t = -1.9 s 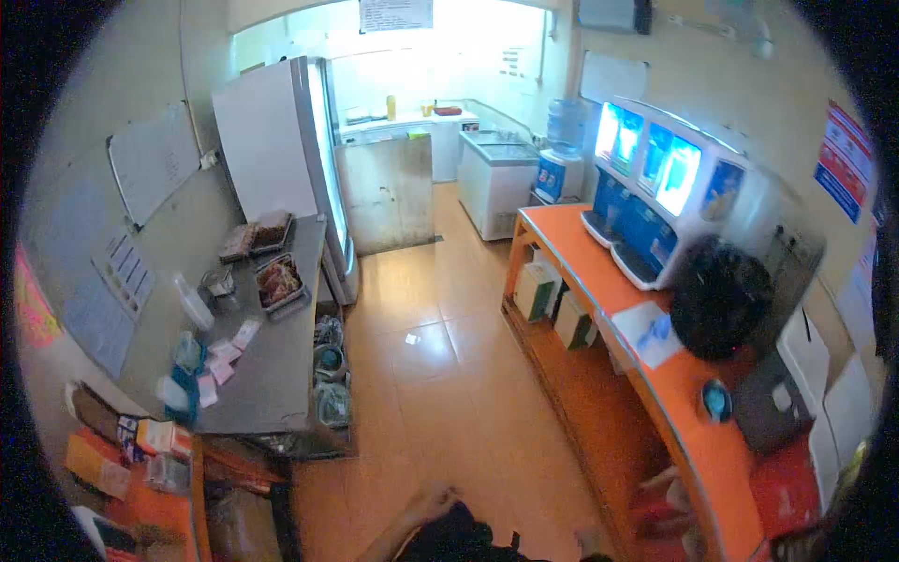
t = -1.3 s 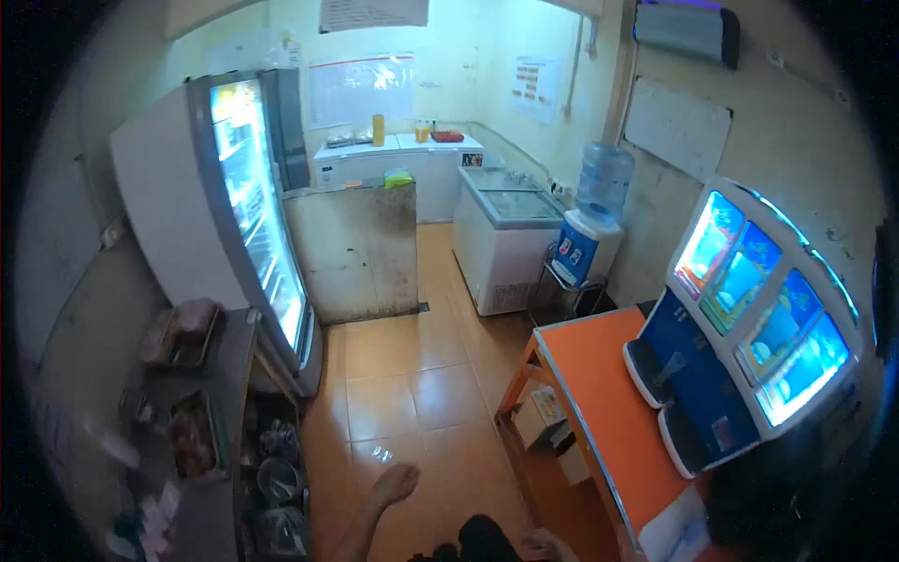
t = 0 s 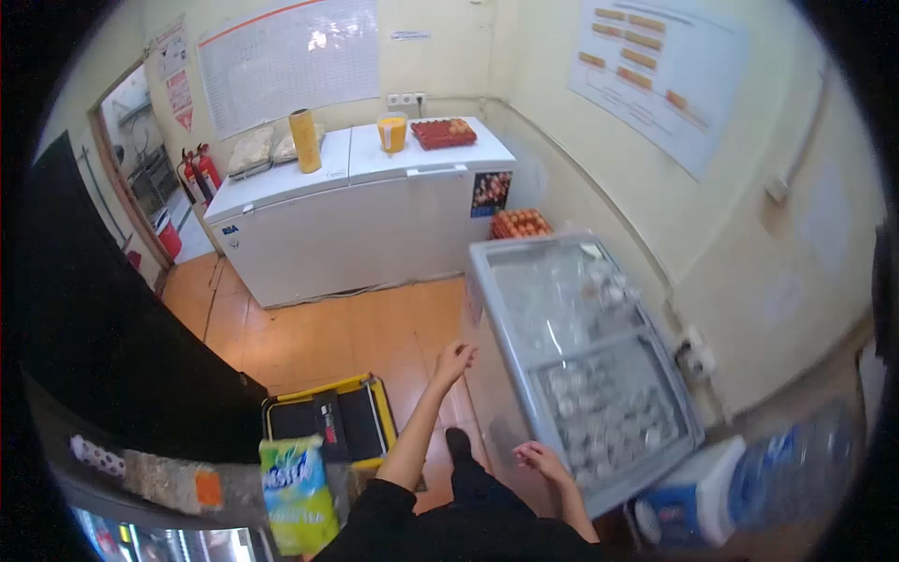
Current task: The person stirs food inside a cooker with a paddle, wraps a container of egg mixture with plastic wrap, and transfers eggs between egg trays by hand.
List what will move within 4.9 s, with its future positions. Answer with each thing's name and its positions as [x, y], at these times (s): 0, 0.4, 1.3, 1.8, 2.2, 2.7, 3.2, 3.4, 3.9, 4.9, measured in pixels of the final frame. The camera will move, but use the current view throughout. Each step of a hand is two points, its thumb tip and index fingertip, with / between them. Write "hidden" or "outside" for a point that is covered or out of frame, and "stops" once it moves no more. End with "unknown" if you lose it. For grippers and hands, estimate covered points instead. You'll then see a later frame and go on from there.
yellow plastic wrap roll: [305, 142] [305, 142] [310, 133] [305, 139] [305, 143] [333, 156] [351, 165] [350, 155] [352, 150] [351, 125]
clear jug of egg mixture: [392, 133] [392, 133] [392, 133] [384, 132] [368, 135] stops
left hand: [473, 347]/[476, 349] [355, 304]/[359, 308] [321, 106]/[312, 97] [317, 110]/[309, 112] [307, 109]/[300, 114] [318, 127]/[317, 131] [327, 147]/[328, 153] [335, 136]/[331, 135] [344, 140]/[340, 140] [326, 118]/[321, 121]
right hand: [519, 448]/[512, 451] [429, 224]/[426, 229] [407, 121]/[408, 111] [392, 121]/[395, 116] [367, 128]/[373, 123] [359, 130]/[366, 127] [371, 139]/[373, 138] [369, 132]/[370, 133] [375, 122]/[375, 125] [380, 102]/[379, 105]

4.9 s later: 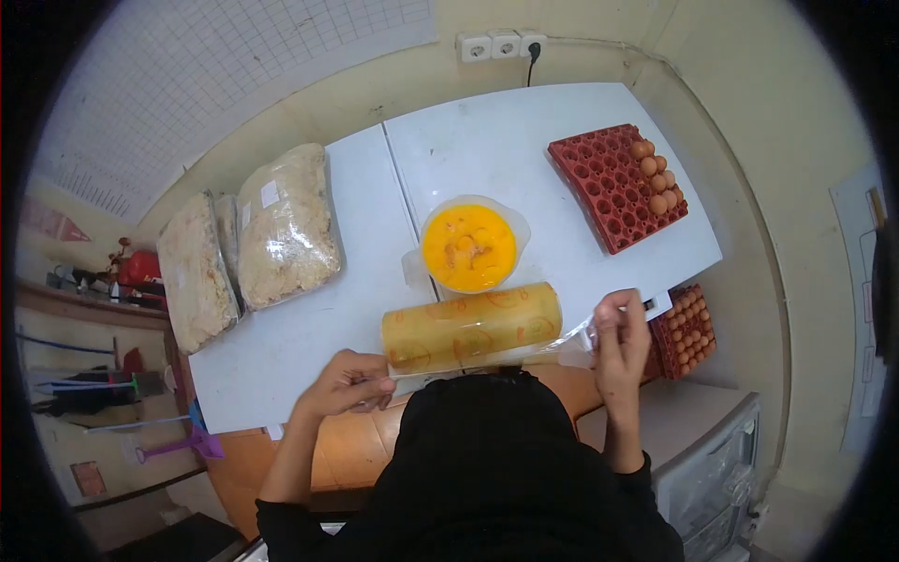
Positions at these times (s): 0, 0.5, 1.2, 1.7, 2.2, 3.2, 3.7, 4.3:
yellow plastic wrap roll: [471, 329] [461, 315] [476, 319] [476, 319] [476, 319] [546, 320] [442, 224] [423, 346]
clear jug of egg mixture: [469, 246] [469, 246] [468, 250] [467, 240] [467, 241] [448, 302] [421, 348] [425, 270]
left hand: [391, 379]/[378, 396] [368, 108]/[350, 121] [434, 250]/[440, 243] [386, 215]/[398, 225] [405, 240]/[411, 273] [351, 280]/[370, 301] [361, 343]/[371, 360] [370, 276]/[380, 282]
right hand: [606, 306]/[602, 315] [544, 53]/[561, 61] [491, 234]/[490, 220] [539, 171]/[507, 171] [545, 254]/[553, 244] [549, 302]/[538, 295] [551, 192]/[531, 195] [546, 328]/[518, 322]

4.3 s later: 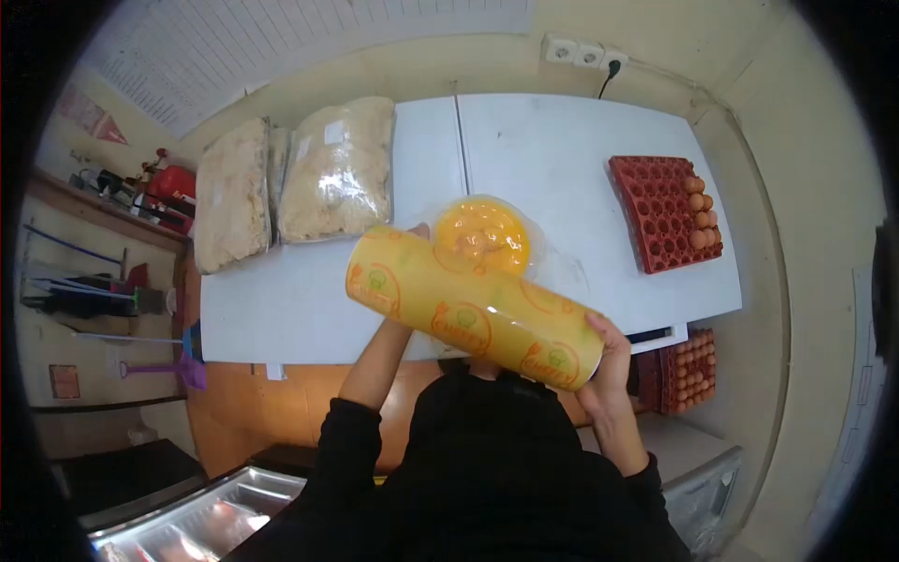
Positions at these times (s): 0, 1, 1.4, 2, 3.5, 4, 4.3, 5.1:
yellow plastic wrap roll: [473, 306] [469, 348] [470, 346] [494, 344] [477, 199] [487, 334] [475, 330] [481, 320]
clear jug of egg mixture: [482, 239] [488, 270] [489, 271] [504, 256] [473, 281] [479, 237] stops
left hand: [425, 232]/[433, 241] [427, 249]/[432, 267] [441, 245]/[433, 253] [455, 220]/[448, 252] [408, 259]/[408, 289] [419, 214]/[426, 238] [420, 218]/[425, 236] [405, 321]/[410, 332]
right hand: [595, 315]/[569, 305] [553, 323]/[529, 329] [537, 359]/[533, 356] [594, 342]/[567, 340] [614, 153]/[594, 159] [585, 307]/[564, 306] [558, 305]/[537, 310] [468, 351]/[476, 339]

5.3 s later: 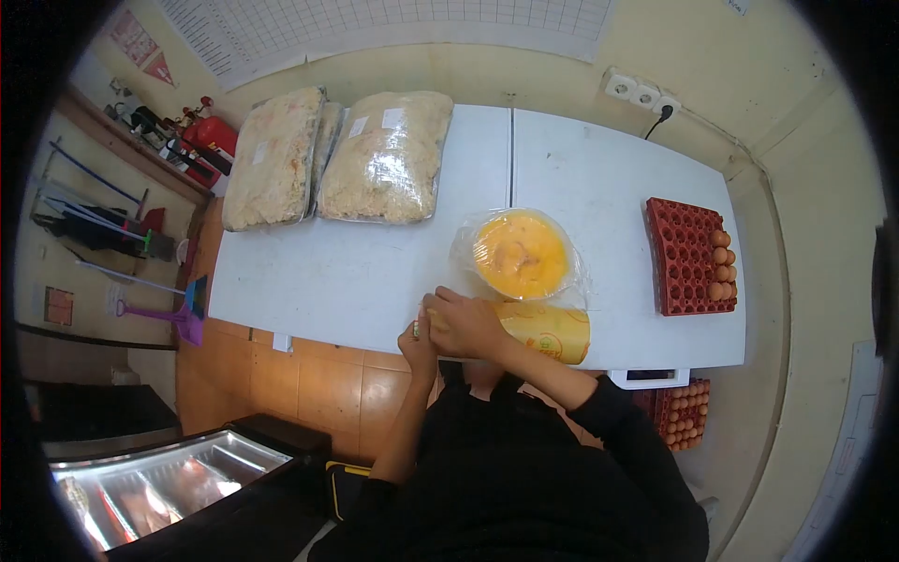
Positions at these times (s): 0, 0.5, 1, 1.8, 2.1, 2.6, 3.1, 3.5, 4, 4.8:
yellow plastic wrap roll: [507, 329] [499, 359] [414, 373] [320, 284] [312, 284] stops
clear jug of egg mixture: [520, 254] [520, 254] [520, 254] [520, 254] [520, 254] [523, 257] [515, 266] [512, 272] [515, 269] [508, 258]
left hand: [423, 312]/[434, 330] [418, 350]/[428, 357] [346, 366]/[354, 375] [320, 241]/[303, 268] [452, 250]/[427, 216] [505, 208]/[505, 226] [491, 242]/[500, 239] [477, 267]/[488, 257] [492, 276]/[488, 257] [464, 227]/[476, 237]
right hand: [437, 321]/[431, 308] [450, 290]/[453, 283] [443, 292]/[445, 287] [585, 305]/[571, 306] [621, 236]/[608, 240] [584, 261]/[565, 243] [541, 287]/[540, 275] [532, 296]/[529, 288] [590, 274]/[568, 246] [560, 287]/[545, 269]

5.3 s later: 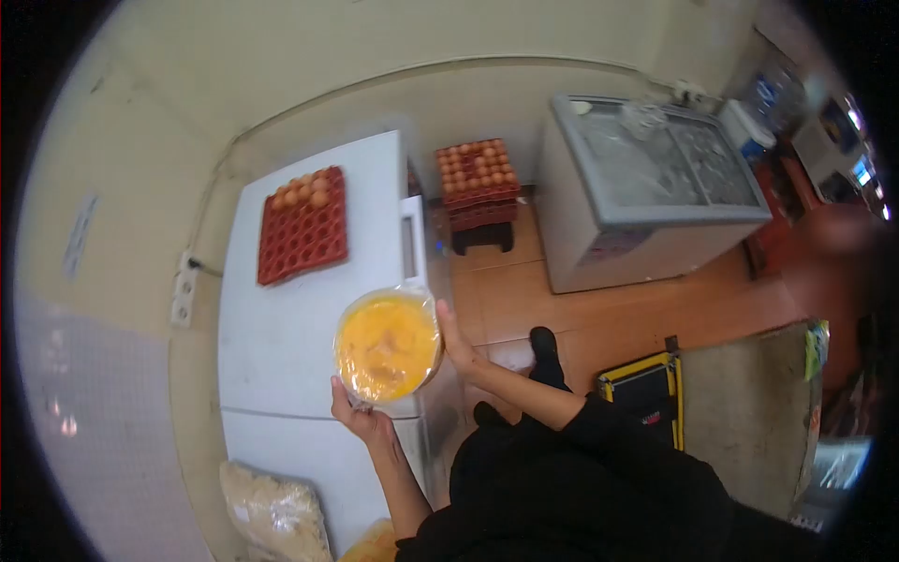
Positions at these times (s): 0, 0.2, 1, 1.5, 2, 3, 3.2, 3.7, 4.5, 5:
clear jug of egg mixture: [388, 346] [501, 257] [670, 170] [658, 150] hidden hidden hidden [632, 155] stops
brown egg: [319, 198] [319, 198] [319, 198] [319, 198] [319, 198] [314, 205] [301, 207] [323, 190] [440, 169] hidden
brown egg: [319, 185] [319, 185] [319, 185] [319, 185] [319, 185] [319, 185] [319, 191] [360, 165] [442, 163] hidden
left hand: [331, 382]/[347, 368] [444, 265]/[462, 264] [643, 154]/[647, 165] [467, 139]/[464, 133] [338, 210]/[333, 211] [321, 205]/[306, 200] [310, 205]/[291, 201] [323, 186]/[321, 190] [443, 169]/[435, 163] [441, 172]/[439, 172]
right hand: [434, 301]/[408, 310] [562, 226]/[536, 226] [697, 157]/[685, 158] [689, 91]/[692, 92] [326, 157]/[321, 159] [328, 172]/[314, 168] [322, 181]/[309, 181] [353, 159]/[352, 155] [442, 161]/[436, 154] [343, 152]/[338, 146]

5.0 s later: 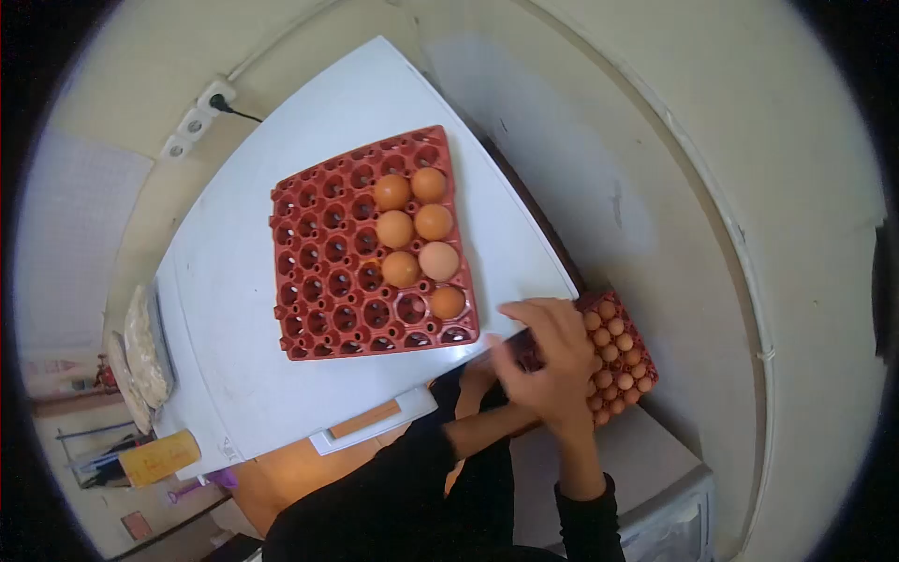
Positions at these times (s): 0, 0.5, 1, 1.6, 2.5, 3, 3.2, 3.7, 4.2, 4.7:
brown egg: [447, 302] [438, 300] [636, 383] hidden hidden hidden hidden hidden hidden hidden
brown egg: [400, 268] [394, 268] [400, 269] [586, 391] hidden hidden hidden hidden hidden hidden
pale brown egg: [438, 260] [438, 260] [438, 260] [438, 260] [438, 260] [465, 267] [580, 328] [617, 373] [622, 368] hidden
brown egg: [395, 229] [395, 229] [395, 229] [395, 229] [395, 229] [392, 229] [390, 226] [589, 390] [593, 350] [595, 364]
left hand: [584, 389]/[588, 380] [380, 307]/[366, 279] [403, 285]/[409, 255] [592, 404]/[596, 378] [504, 428]/[508, 415] [398, 247]/[370, 219] [401, 236]/[367, 215] [582, 407]/[592, 370] [591, 375]/[597, 349] [507, 417]/[512, 406]
right hand: [498, 335]/[516, 311] [430, 309]/[462, 290] [637, 383]/[644, 381] [629, 370]/[641, 369] [463, 286]/[490, 260] [455, 272]/[482, 260] [588, 327]/[592, 316] [614, 371]/[625, 377] [628, 361]/[639, 369] [454, 242]/[482, 215]

